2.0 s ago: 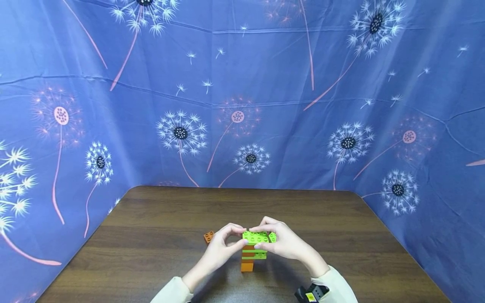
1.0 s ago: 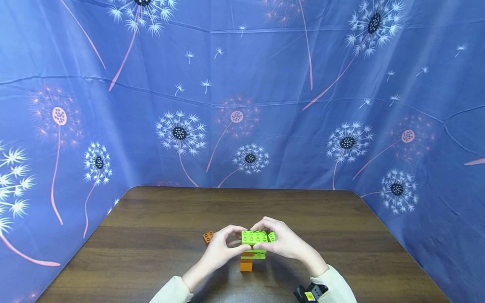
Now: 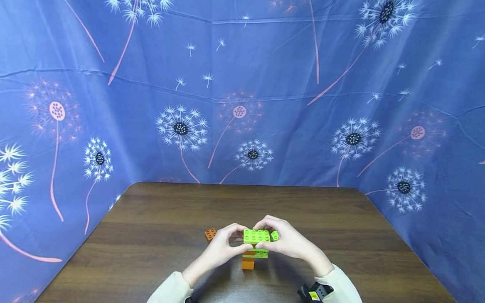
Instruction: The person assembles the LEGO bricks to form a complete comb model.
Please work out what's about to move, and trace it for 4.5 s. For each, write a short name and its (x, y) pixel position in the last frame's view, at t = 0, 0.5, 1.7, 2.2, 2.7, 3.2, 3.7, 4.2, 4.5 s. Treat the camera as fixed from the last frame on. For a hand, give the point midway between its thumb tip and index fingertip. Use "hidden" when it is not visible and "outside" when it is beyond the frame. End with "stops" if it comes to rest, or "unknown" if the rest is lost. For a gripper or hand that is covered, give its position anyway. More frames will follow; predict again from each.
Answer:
orange and green LEGO comb assembly: (250, 257) (246, 257) (238, 262) stops
lime green LEGO plate: (256, 236) (252, 238) (245, 241) stops
orange square LEGO brick: (211, 234) (211, 234) (211, 234) (211, 234) (211, 234) (211, 234) (211, 233) (219, 229) (224, 227)
left hand: (256, 242) (252, 243) (244, 247) stops
right hand: (259, 241) (259, 229) (239, 227) (229, 230) (222, 231) (218, 232) (217, 232) (224, 232) (230, 229)

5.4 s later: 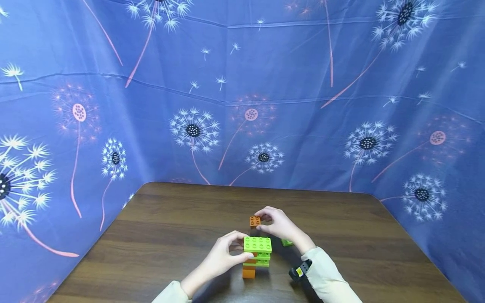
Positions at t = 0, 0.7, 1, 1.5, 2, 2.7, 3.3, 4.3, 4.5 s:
orange and green LEGO comb assembly: (252, 265) (256, 261) (257, 260) stops
lime green LEGO plate: (258, 244) (263, 240) (264, 240) (265, 239) (265, 241) (265, 243) (269, 239) stops
orange square LEGO brick: (255, 221) (267, 215) (267, 215) (264, 223) (262, 228) (261, 233) stops
left hand: (257, 250) (261, 247) (263, 246) (264, 245) (264, 244) (265, 245) (264, 234) stops
right hand: (260, 224) (272, 217) (272, 218) (270, 226) (268, 231) (266, 237) stops

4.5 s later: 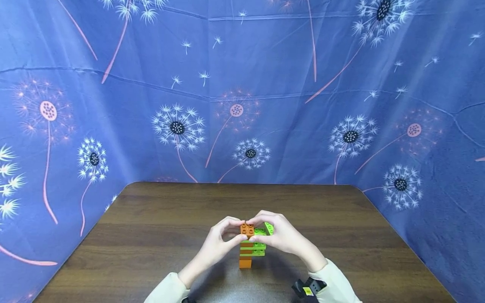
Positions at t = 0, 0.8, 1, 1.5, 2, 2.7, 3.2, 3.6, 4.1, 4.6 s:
right hand: (252, 234) (253, 235) (253, 232) (261, 222) (274, 215) (278, 222) (277, 228) (276, 231) stops

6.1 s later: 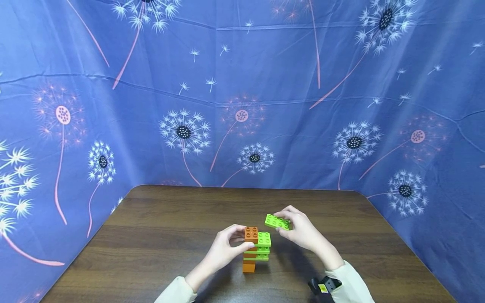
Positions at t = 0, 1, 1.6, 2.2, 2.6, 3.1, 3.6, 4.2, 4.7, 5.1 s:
lime green LEGO plate: (277, 222) (267, 223) (261, 229) (259, 231) stops
right hand: (280, 224) (269, 225) (264, 231) (261, 233) stops

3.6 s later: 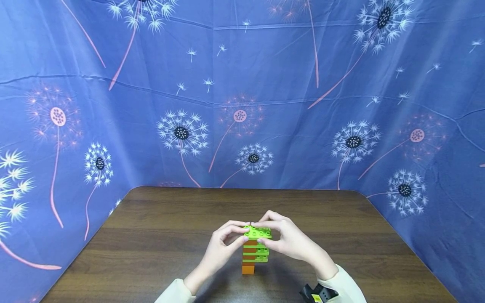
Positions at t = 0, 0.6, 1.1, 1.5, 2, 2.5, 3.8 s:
orange and green LEGO comb assembly: (250, 260) (250, 260) (250, 260) (250, 262) (250, 263) (251, 259) (253, 274)
left hand: (253, 236) (252, 237) (253, 238) (252, 239) (252, 243) (252, 247) (254, 252)
right hand: (259, 236) (260, 236) (260, 237) (259, 237) (263, 240) (269, 242) (269, 247)

